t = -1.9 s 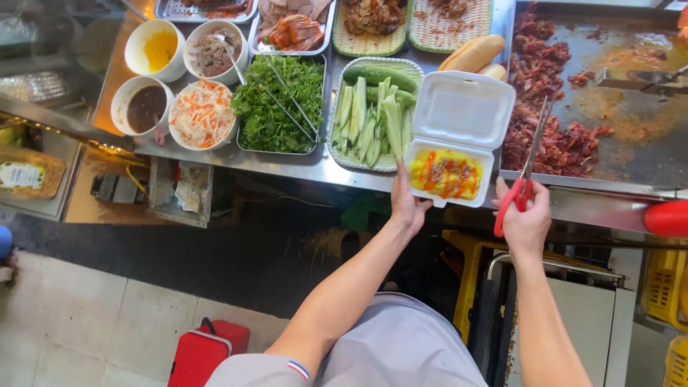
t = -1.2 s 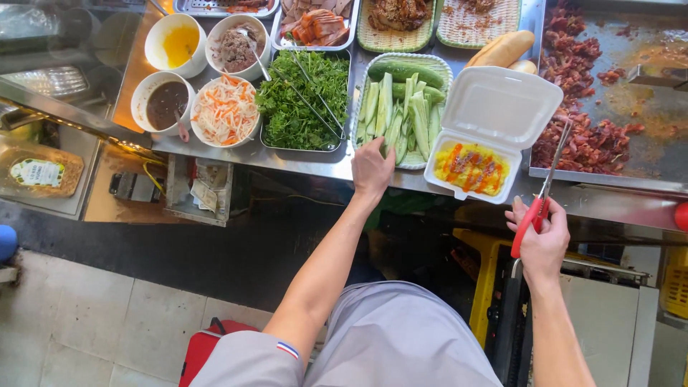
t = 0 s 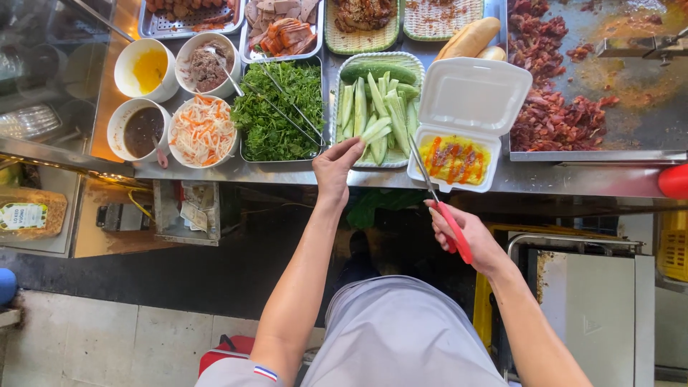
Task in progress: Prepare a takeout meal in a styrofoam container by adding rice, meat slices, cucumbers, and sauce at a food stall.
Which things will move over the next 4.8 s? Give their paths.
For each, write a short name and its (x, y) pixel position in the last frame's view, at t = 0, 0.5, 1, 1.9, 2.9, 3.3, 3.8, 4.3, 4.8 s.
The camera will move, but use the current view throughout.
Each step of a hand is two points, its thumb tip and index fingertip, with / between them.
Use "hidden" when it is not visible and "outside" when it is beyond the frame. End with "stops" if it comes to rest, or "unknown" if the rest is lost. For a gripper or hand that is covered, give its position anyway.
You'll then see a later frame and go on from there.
white styrofoam takeout box: (463, 128) (463, 128) (463, 128) (462, 112) (204, 234) (117, 255) (103, 238) (100, 236) (101, 208)
red-handled scissors: (439, 204) (490, 206) (469, 198) (530, 139) (465, 175) stops
metal tongs: (294, 108) (294, 108) (294, 108) (294, 108) (294, 108) (296, 115) (254, 152) (227, 170) (192, 159)
cucumber strip: (375, 131) (452, 151) (448, 150) (225, 222) stops
left hand: (360, 146)/(358, 138) (436, 153)/(438, 146) (435, 149)/(434, 143) (415, 128)/(430, 131) (184, 288)/(206, 247) (98, 305)/(124, 265) (87, 282)/(114, 245) (91, 279)/(115, 243) (95, 249)/(123, 214)
right hand: (436, 218)/(429, 204) (494, 208)/(471, 212) (475, 204)/(455, 212) (511, 147)/(523, 128) (400, 162)/(404, 149) (309, 153)/(312, 123) (245, 183)/(254, 156) (211, 200)/(209, 177) (160, 209)/(152, 177)

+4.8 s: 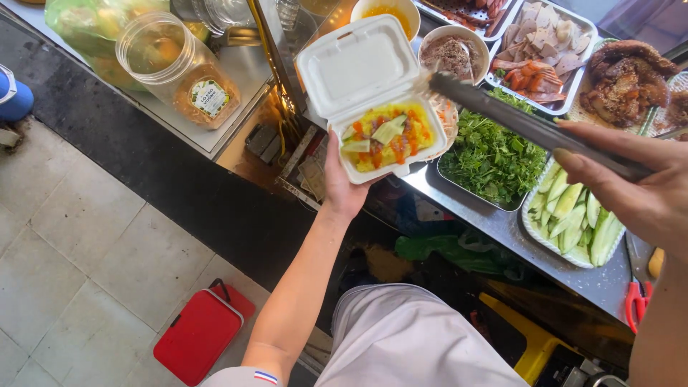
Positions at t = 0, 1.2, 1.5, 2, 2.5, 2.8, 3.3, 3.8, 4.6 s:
white styrofoam takeout box: (372, 102) (421, 65) (398, 58) (406, 24) (421, 7) (423, 3) outside outside outside
metal tongs: (537, 127) (545, 87) (473, 39) (492, 25) (517, 56) (501, 26) (525, 15) (523, 13) (512, 29)
pinch of pickled radish and carrot shreds: (424, 84) (450, 9) stops
browned sausage slice: hidden hidden hidden outside (431, 27) stops
left hand: (330, 133)/(362, 118) (360, 103)/(388, 86) (339, 104)/(367, 86) (352, 68)/(381, 54) (370, 56)/(396, 44) (364, 54)/(394, 43) (367, 46)/(398, 39) (363, 47)/(394, 43) (372, 42)/(403, 39)
right hand: (563, 159)/(564, 126) (561, 101)/(571, 87) (499, 53)/(502, 40) (509, 29)/(510, 20) (544, 63)/(541, 43) (524, 36)/(530, 22) (533, 16)/(538, 17) (528, 19)/(532, 17) (520, 41)/(522, 40)

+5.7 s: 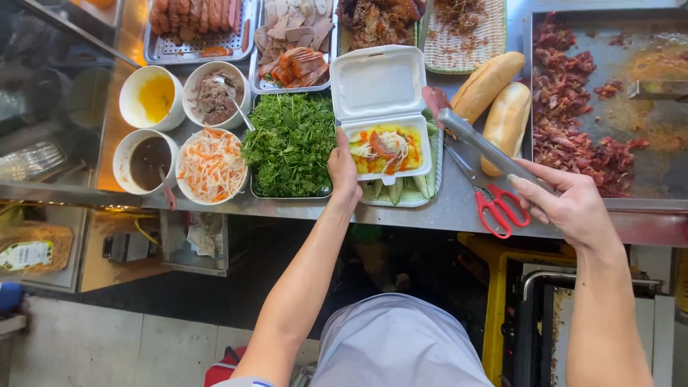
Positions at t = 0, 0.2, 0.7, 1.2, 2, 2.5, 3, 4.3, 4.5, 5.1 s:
white styrofoam takeout box: (381, 118) (385, 123) (363, 129) (363, 129) (363, 129) (363, 129) (363, 129) (363, 129) (370, 130) (368, 139)
red-handled scissors: (484, 191) (484, 191) (484, 191) (484, 191) (484, 191) (475, 181) (467, 233) (450, 194) (446, 151) (448, 157)
metal tongs: (495, 154) (475, 165) (432, 175) (421, 176) (589, 146) (588, 161) stops
pink sausage slice: (434, 102) (409, 122) (373, 144) (369, 150) (377, 143) (363, 139) (362, 131) (353, 162) stops
left hand: (338, 131)/(360, 140) (337, 138)/(352, 147) (346, 145)/(340, 139) (371, 133)/(376, 127) (363, 127)/(366, 124) (357, 128)/(360, 123) (361, 125)/(367, 116) (361, 152)/(353, 145) (355, 155)/(350, 162) (337, 147)/(359, 147)
right hand: (518, 185)/(512, 164) (499, 191)/(490, 170) (484, 193)/(471, 177) (472, 191)/(463, 173) (570, 179)/(596, 165) (483, 223)/(496, 195) (462, 250)/(455, 233) (440, 204)/(435, 195) (433, 163)/(448, 153) (445, 171)/(446, 156)

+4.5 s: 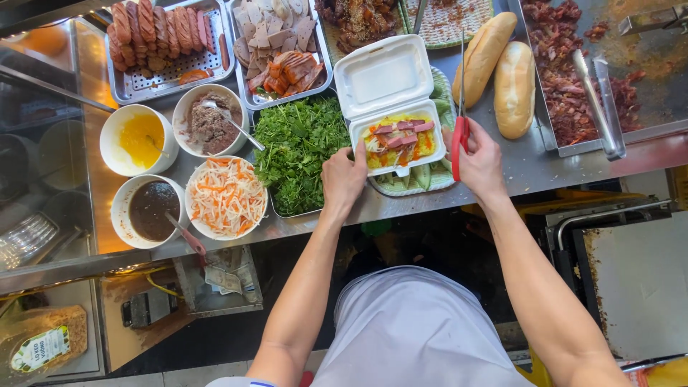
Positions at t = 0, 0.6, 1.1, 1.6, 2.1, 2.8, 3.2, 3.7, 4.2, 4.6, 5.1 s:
white styrofoam takeout box: (390, 108) (396, 114) (370, 108) (342, 113) (304, 109) (283, 99) (285, 98) (299, 93) (283, 101) (279, 104) (277, 103)
red-handled scissors: (460, 120) (473, 122) (493, 155) (492, 171) stops
metal tongs: (600, 105) (600, 105) (600, 105) (598, 109) (436, 82) (389, 56) (406, 53) (377, 103) (403, 52) (385, 57) (387, 65)
roast pork belly slice: hidden hidden hidden hidden hidden hidden (384, 53) (343, 121) (269, 184) stops
left hand: (363, 142)/(355, 152) (347, 136)/(364, 135) (317, 146)/(343, 129) (289, 160)/(314, 136) (266, 152)/(295, 128) (259, 142)/(290, 120) (257, 142)/(290, 119) (273, 133)/(306, 113) (259, 141)/(292, 119) (254, 148)/(283, 124) (251, 149)/(281, 126)
right hand: (444, 137)/(455, 126) (464, 139)/(458, 127) (487, 170)/(507, 149) (579, 144)/(602, 142) (453, 104)/(458, 83) (421, 76)/(417, 58) (433, 72)/(431, 56) (442, 117)/(432, 94) (433, 83)/(439, 57) (412, 74)/(414, 54) (418, 83)/(415, 66)

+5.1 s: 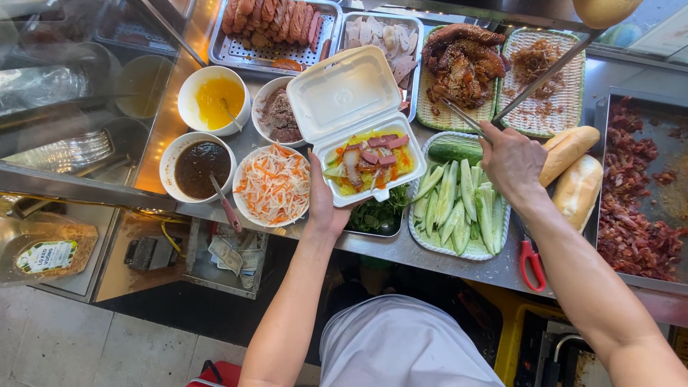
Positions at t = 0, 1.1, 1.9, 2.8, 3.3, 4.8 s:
white styrofoam takeout box: (357, 126) (251, 185) (165, 163) (165, 153) (167, 151) (216, 154)
metal tongs: (469, 120) (325, 155) outside outside outside (309, 227)
roast pork belly slice: (443, 98) (330, 164) (330, 164) (330, 164) (330, 164) hidden
clump of pale shredded meat: hidden hidden hidden outside outside (251, 180)
left hand: (309, 155)/(340, 140) (203, 231)/(243, 198) (113, 202)/(166, 176) (116, 191)/(165, 165) (116, 187)/(168, 160) (197, 209)/(231, 173)
right hand: (482, 140)/(483, 123) (376, 184)/(370, 140) outside outside outside (347, 255)/(360, 216)

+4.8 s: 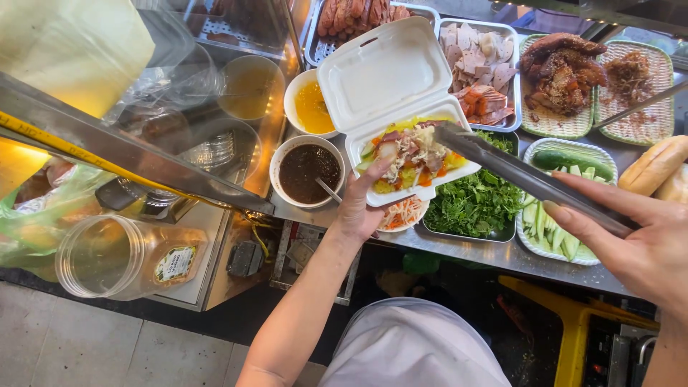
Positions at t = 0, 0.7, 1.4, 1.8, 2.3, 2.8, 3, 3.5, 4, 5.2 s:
white styrofoam takeout box: (398, 113) (409, 115) (444, 115) (501, 124) (555, 149) (346, 244) (280, 270) (262, 255) (256, 255) (207, 284)
metal tongs: (532, 181) (526, 193) (551, 191) outside outside hidden hidden hidden hidden hidden
clump of pale shredded meat: (421, 143) (418, 148) (321, 240) stops
sauce ladle with reddish handle: (331, 192) (331, 192) (331, 192) (331, 192) (331, 192) (339, 190) (342, 189) (331, 149) (336, 140) hidden
left hand: (385, 166)/(392, 137) (405, 170)/(401, 138) (400, 142)/(427, 129) (448, 151)/(475, 134) (501, 182)/(525, 164) (320, 306)/(339, 260) (259, 330)/(278, 283) (246, 312)/(262, 266) (248, 313)/(259, 266) (209, 348)/(221, 288)
right hand: (560, 212)/(565, 176) (549, 226)/(555, 190) (579, 229)/(592, 193) outside outside (424, 223)/(414, 196) (345, 197)/(347, 171) (357, 140)/(353, 128) (387, 108)/(381, 107) unknown

